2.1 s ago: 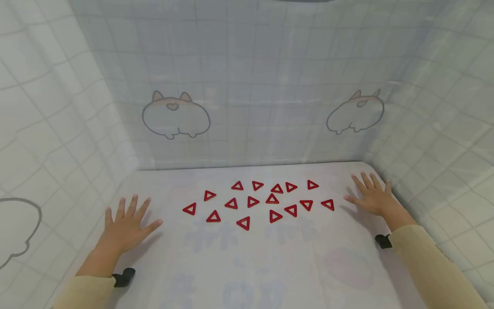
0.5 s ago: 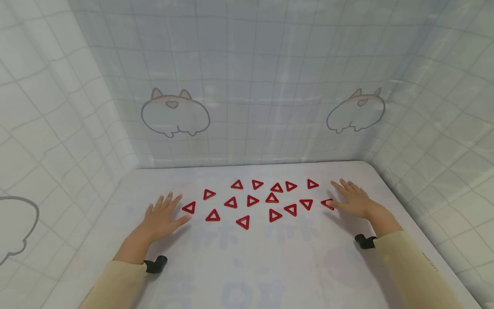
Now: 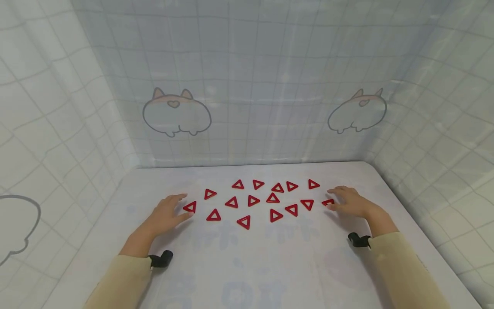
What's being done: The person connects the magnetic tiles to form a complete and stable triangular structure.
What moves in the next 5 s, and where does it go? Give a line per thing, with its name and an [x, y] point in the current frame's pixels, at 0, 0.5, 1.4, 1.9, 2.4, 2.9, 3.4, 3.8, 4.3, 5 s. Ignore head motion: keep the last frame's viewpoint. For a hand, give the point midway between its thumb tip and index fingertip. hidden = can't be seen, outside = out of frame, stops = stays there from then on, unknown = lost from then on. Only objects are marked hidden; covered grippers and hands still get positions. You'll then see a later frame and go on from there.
red and yellow triangular magnetic tile: [191, 208] [191, 207] [189, 210] [190, 218] [201, 225] [221, 233] [240, 241] [249, 242] [251, 242] [255, 241]
red and yellow triangular magnetic tile: [329, 203] [329, 202] [329, 205] [328, 211] [321, 216] [306, 222] [292, 227] [282, 232] [277, 234] [272, 239]
left hand: [181, 207] [185, 208] [185, 213] [186, 221] [198, 227] [217, 238] [237, 246] [247, 247] [249, 247] [250, 246]
right hand: [322, 201] [321, 205] [323, 210] [322, 216] [315, 221] [297, 227] [283, 234] [273, 238] [267, 241] [264, 243]

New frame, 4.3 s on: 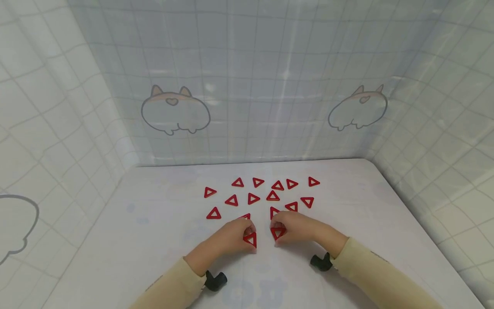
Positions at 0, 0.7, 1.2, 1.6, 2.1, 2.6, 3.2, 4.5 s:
red and yellow triangular magnetic tile: [277, 233] [272, 237] stops
red and yellow triangular magnetic tile: [209, 192] [209, 192] [209, 192] [209, 192] [209, 192] [209, 193] [209, 192] [216, 202]
left hand: [249, 246] [250, 244] [252, 244] [251, 243] [222, 207] [204, 192] [201, 193] [209, 203]

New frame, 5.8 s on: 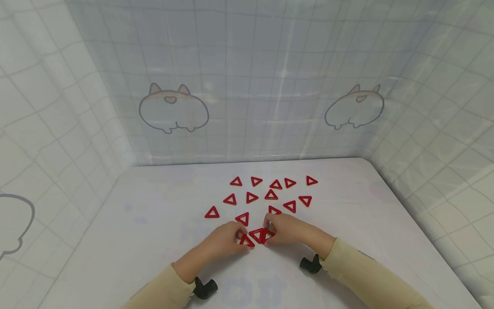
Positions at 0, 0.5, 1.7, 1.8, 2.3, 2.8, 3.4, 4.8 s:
red and yellow triangular magnetic tile: [246, 241] [248, 241] [249, 237] [249, 236] [250, 233] [254, 235] stops
left hand: [241, 246] [242, 245] [241, 242] [241, 242] [244, 238] [247, 237] [249, 237] [252, 237]
right hand: [259, 240] [259, 240] [260, 240] [260, 239] [257, 235] [256, 236] [255, 234] [304, 179]

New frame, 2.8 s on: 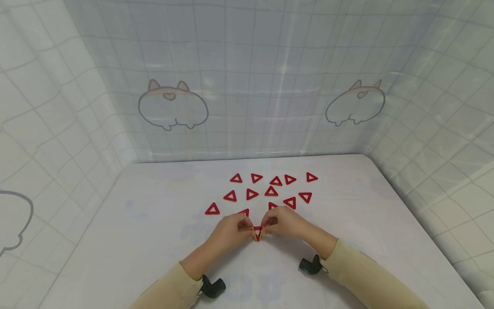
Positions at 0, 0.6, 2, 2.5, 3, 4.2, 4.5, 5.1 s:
red and yellow triangular magnetic tile: [311, 177] [311, 177] [311, 177] [311, 177] [312, 178] [290, 207] [281, 216] [270, 225]
right hand: [256, 233] [255, 231] [304, 176] [303, 178] [304, 180] [279, 211] [269, 220] [258, 231]

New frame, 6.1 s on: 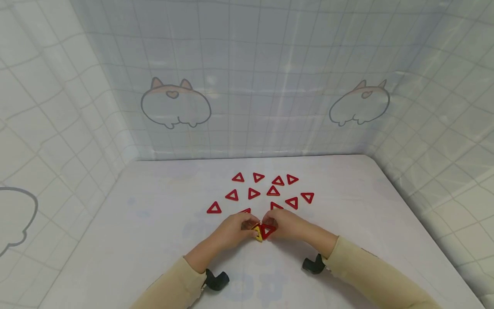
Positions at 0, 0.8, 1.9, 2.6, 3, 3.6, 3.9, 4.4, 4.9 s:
red and yellow triangular magnetic tile: [258, 230] [259, 230] [259, 232] [246, 218] [221, 199] [198, 189] [190, 187] stops
red and yellow triangular magnetic tile: [260, 233] [260, 233] [261, 235] [249, 220] [223, 200] [200, 190] [193, 187] [190, 186] [189, 185]
red and yellow triangular magnetic tile: [257, 233] [257, 233] [258, 235] [245, 220] [220, 200] [197, 189] [189, 187] stops
red and yellow triangular magnetic tile: [267, 231] [263, 228] [261, 229] [246, 214] [221, 195] [198, 186] [190, 183] stops
left hand: [252, 231] [252, 231] [256, 232] [241, 217] [215, 197] [190, 185] [182, 181] [179, 180] [186, 172]
right hand: [257, 234] [255, 233] [261, 230] [280, 200] [285, 186] stops

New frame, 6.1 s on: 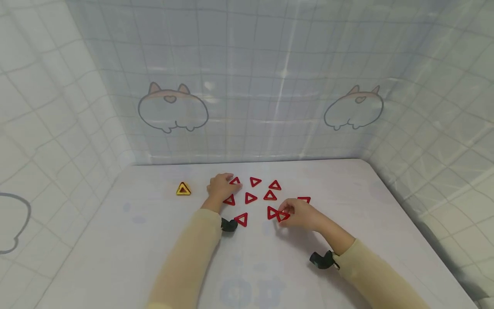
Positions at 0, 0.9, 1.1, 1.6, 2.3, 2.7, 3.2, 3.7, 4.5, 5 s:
red triangular magnetic tile: [283, 216] [274, 235] [271, 235] [269, 235] [268, 233] [265, 236] [265, 238] [263, 240] stops
red triangular magnetic tile: [235, 182] [232, 185] [232, 187] [235, 199] [244, 231] [248, 240] stops
left hand: [229, 181] [229, 187] [228, 188] [232, 201] [242, 236] [246, 246] stops
right hand: [273, 221] [264, 241] [263, 242] [260, 241] [259, 240] [256, 243] stops

